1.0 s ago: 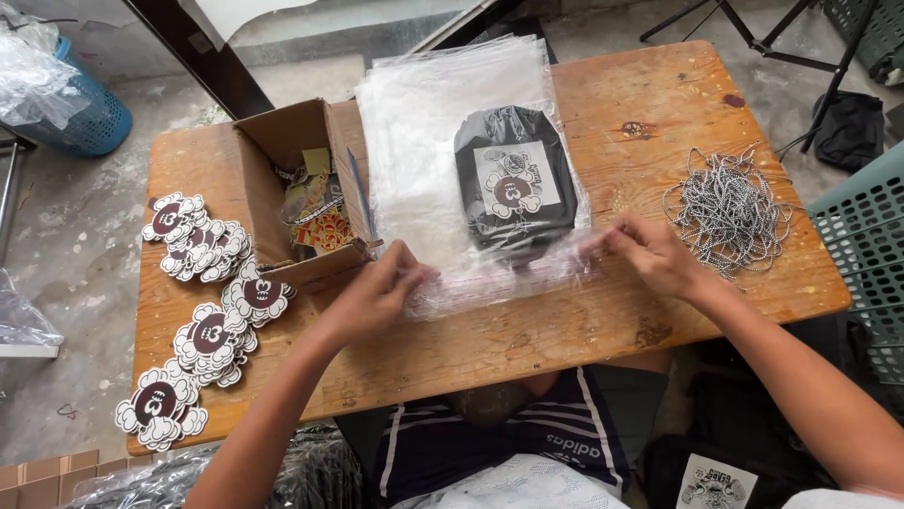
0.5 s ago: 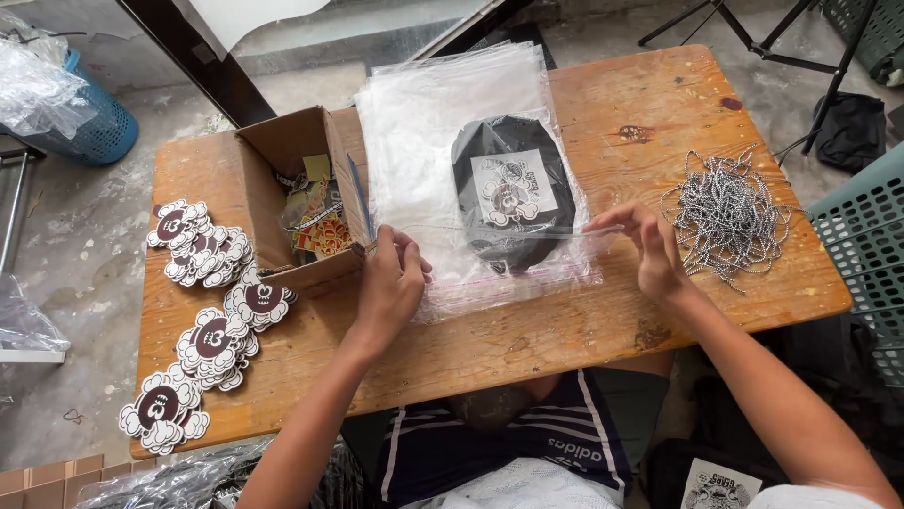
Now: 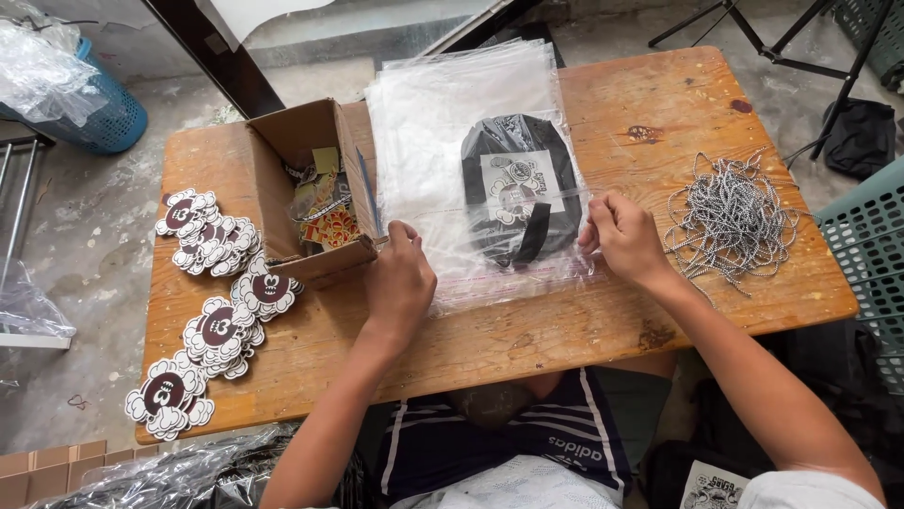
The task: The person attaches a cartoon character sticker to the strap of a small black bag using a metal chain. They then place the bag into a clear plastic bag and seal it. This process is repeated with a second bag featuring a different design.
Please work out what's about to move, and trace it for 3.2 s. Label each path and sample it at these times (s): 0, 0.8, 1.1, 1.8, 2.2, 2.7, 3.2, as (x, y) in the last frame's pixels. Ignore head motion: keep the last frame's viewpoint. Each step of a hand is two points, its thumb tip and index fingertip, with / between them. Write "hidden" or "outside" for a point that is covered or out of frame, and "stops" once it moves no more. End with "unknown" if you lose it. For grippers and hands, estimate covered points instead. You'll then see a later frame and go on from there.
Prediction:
clear plastic bag containing a small black bag: (500, 184) (504, 186) (499, 184) (501, 212) (313, 393) outside outside
left hand: (420, 246)/(415, 241) (481, 281)/(509, 237) (488, 260)/(510, 215) (404, 282)/(349, 226) (232, 491)/(167, 475) outside outside
right hand: (592, 203)/(587, 227) (586, 203)/(584, 226) (544, 245)/(548, 215) (583, 212)/(577, 192) (414, 355)/(381, 345) outside outside

